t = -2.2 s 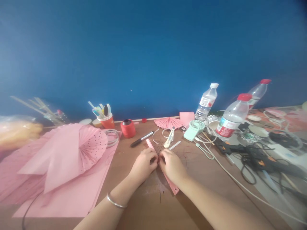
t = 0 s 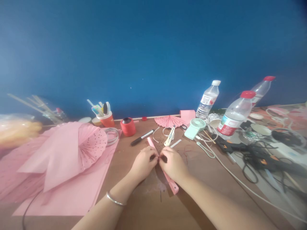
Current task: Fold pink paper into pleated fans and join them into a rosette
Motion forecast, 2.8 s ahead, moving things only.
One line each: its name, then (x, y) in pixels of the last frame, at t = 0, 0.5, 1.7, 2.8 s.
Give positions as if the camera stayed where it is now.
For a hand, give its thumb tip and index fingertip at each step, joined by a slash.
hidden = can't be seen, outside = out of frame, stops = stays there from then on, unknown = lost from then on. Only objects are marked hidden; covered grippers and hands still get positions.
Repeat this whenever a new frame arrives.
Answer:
left hand: (156, 158)/(158, 160) (157, 157)/(158, 161) (148, 159)/(150, 163) (148, 157)/(151, 161)

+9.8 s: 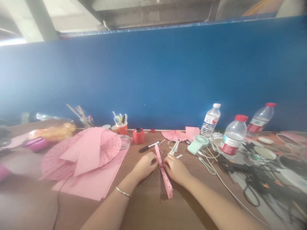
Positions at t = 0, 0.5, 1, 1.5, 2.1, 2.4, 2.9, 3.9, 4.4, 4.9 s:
pleated pink paper strip with punched holes: (163, 169) (164, 171) (163, 172) (163, 172) (163, 173) (163, 173) (162, 173) (162, 173) stops
left hand: (157, 162)/(158, 164) (160, 159)/(164, 158) (165, 177)/(166, 163) (166, 181)/(167, 161) (166, 182)/(166, 162) (166, 182)/(165, 165) (165, 182)/(162, 164) (165, 181)/(162, 164) (165, 182)/(163, 165) (165, 172)/(165, 165)
right hand: (167, 164)/(166, 166) (167, 158)/(165, 154) (164, 165)/(166, 167) (167, 168)/(166, 170) (167, 164)/(166, 166) (167, 164)/(162, 165) (167, 164)/(162, 167) (164, 168)/(164, 171) (165, 164)/(165, 167) (166, 161)/(165, 165)

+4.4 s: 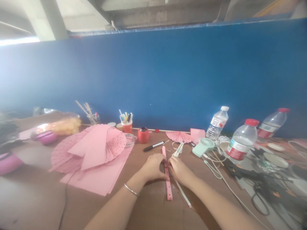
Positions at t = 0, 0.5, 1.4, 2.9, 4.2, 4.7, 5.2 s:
pleated pink paper strip with punched holes: (167, 173) (168, 175) (169, 181) (158, 175) (155, 169) (155, 173) (157, 173)
black-handled scissors: (192, 144) (192, 144) (192, 144) (192, 144) hidden hidden (195, 130)
small open pink paper fan: (179, 136) (179, 136) (179, 136) (179, 136) (179, 136) (178, 130) (180, 137)
left hand: (169, 182)/(168, 165) (169, 172)/(170, 166) (166, 169)/(169, 165) (170, 163)/(173, 163) (165, 156)/(165, 153) (165, 157)/(167, 154) (166, 158)/(168, 154)
right hand: (170, 164)/(169, 167) (171, 162)/(169, 165) (171, 161)/(169, 165) (173, 158)/(172, 161) (190, 143)/(187, 143) (193, 138)/(194, 139) (208, 129)/(203, 128)

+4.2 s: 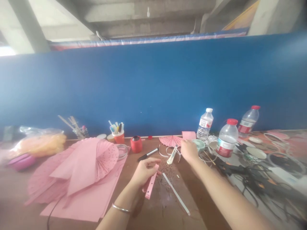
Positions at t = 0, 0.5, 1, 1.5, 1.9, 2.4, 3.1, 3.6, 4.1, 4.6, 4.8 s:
pleated pink paper strip with punched holes: (151, 181) (152, 186) (153, 185) (153, 183) (151, 180) (148, 175) (148, 178) (147, 180) (147, 182) (149, 187) (150, 188)
black-handled scissors: hidden hidden (186, 134) (184, 141) (175, 148) (174, 156) (170, 170) (171, 170) (169, 171) stops
small open pink paper fan: (171, 141) (170, 136) (172, 145) (171, 155) stops
left hand: (159, 166)/(160, 162) (160, 167)/(162, 163) (161, 167)/(162, 162) (161, 165)/(161, 160) (159, 164)/(159, 159) (153, 159)/(153, 153) (155, 162)/(156, 155) (156, 162)/(155, 154) (155, 164)/(156, 155) (160, 168)/(161, 159) (162, 169)/(163, 159)
right hand: (183, 148)/(180, 147) (186, 142)/(186, 143) (198, 132)/(193, 131) (185, 140)/(180, 146) (180, 147)/(174, 152) (173, 162)/(172, 163) (173, 178)/(181, 184) (172, 179)/(181, 183) (170, 182)/(177, 183) (169, 184)/(173, 183) (168, 183)/(171, 183)

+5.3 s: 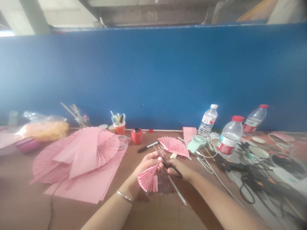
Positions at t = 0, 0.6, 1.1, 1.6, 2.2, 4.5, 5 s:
right hand: (170, 172)/(164, 174) (169, 170)/(168, 174) (169, 170)/(166, 173) (168, 170)/(167, 174) (169, 171)/(170, 173) (164, 174)/(170, 174) (165, 174)/(166, 174)

